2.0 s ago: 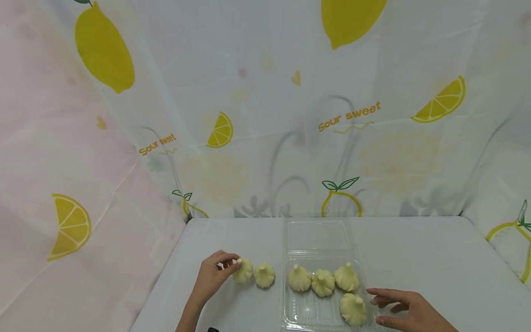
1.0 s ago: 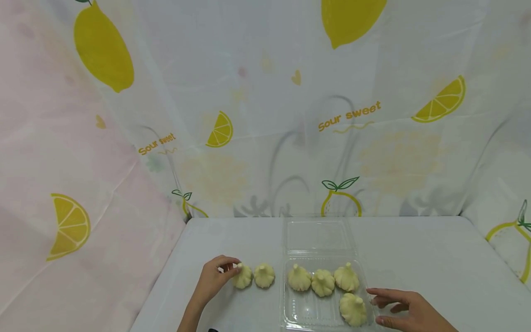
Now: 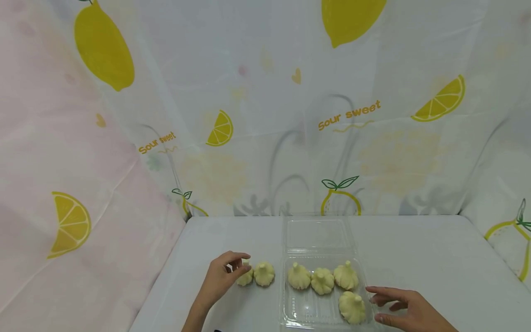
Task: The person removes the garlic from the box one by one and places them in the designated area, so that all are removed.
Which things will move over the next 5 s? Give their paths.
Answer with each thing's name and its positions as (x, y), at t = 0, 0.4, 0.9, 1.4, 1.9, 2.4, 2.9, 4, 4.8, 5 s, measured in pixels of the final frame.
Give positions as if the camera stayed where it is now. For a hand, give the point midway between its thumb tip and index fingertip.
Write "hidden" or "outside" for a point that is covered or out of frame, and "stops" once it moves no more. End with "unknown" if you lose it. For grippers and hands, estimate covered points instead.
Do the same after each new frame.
left hand: (246, 264) (256, 269) (272, 274) (291, 280) (307, 286) (320, 290) (337, 295) (351, 301) stops

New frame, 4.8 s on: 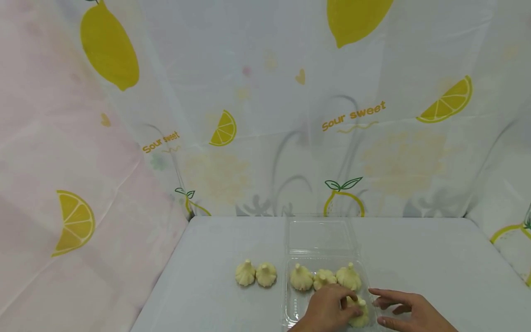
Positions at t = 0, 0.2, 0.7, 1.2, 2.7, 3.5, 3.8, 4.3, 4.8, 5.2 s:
white garlic bulb: (357, 312) (356, 311) (355, 311) (350, 310) (313, 283) (285, 264) (272, 257) (256, 252) (243, 252) (234, 255)
left hand: (356, 308) (354, 306) (352, 306) (346, 303) (307, 276) (275, 258) (263, 253) (246, 248) (233, 247) (223, 251)

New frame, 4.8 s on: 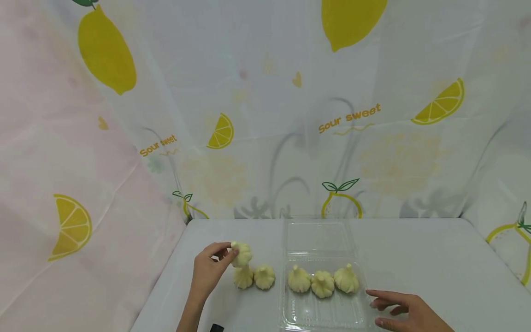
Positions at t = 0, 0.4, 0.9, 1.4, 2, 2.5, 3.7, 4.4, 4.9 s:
white garlic bulb: (241, 255) (232, 257) (225, 260) (224, 268) (223, 274) (223, 275) hidden (221, 277) (221, 277)
left hand: (230, 250) (221, 253) (215, 257) (214, 263) (214, 268) (215, 269) (233, 263) (255, 265) (270, 264)

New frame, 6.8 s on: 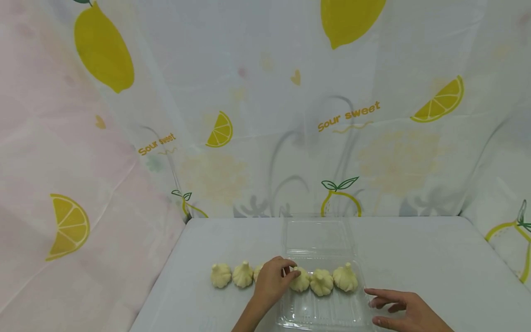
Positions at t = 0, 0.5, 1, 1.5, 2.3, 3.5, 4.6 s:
white garlic bulb: (300, 279) (299, 279) (299, 277) (290, 275) (268, 279) (261, 296) (261, 299)
left hand: (295, 271) (295, 270) (292, 268) (281, 267) (261, 270) (256, 288) (258, 290)

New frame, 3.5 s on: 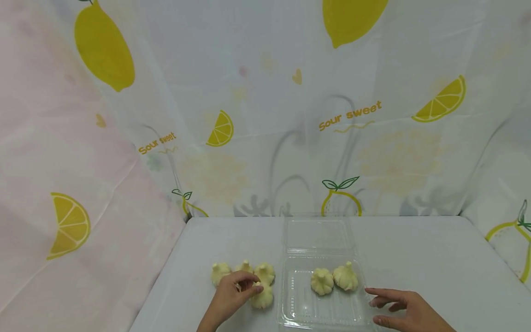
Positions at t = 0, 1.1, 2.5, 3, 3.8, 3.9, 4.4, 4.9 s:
left hand: (257, 287) (259, 289) (289, 274) (303, 274) (317, 276) (318, 277) (320, 281) (320, 281)

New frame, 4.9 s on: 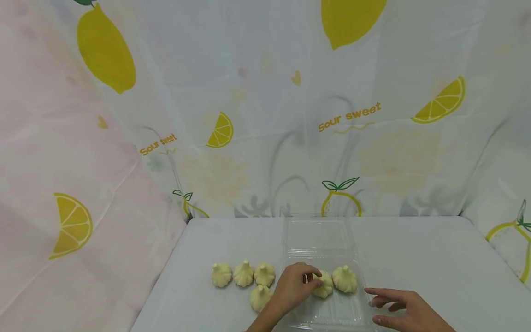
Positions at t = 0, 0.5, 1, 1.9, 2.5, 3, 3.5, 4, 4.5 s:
white garlic bulb: (322, 284) (321, 288) (320, 289) (312, 287) (301, 284) (292, 280) (277, 277) (266, 276) (257, 278)
left hand: (319, 282) (317, 280) (315, 281) (305, 278) (294, 274) (284, 271) (269, 268) (256, 267) (247, 268)

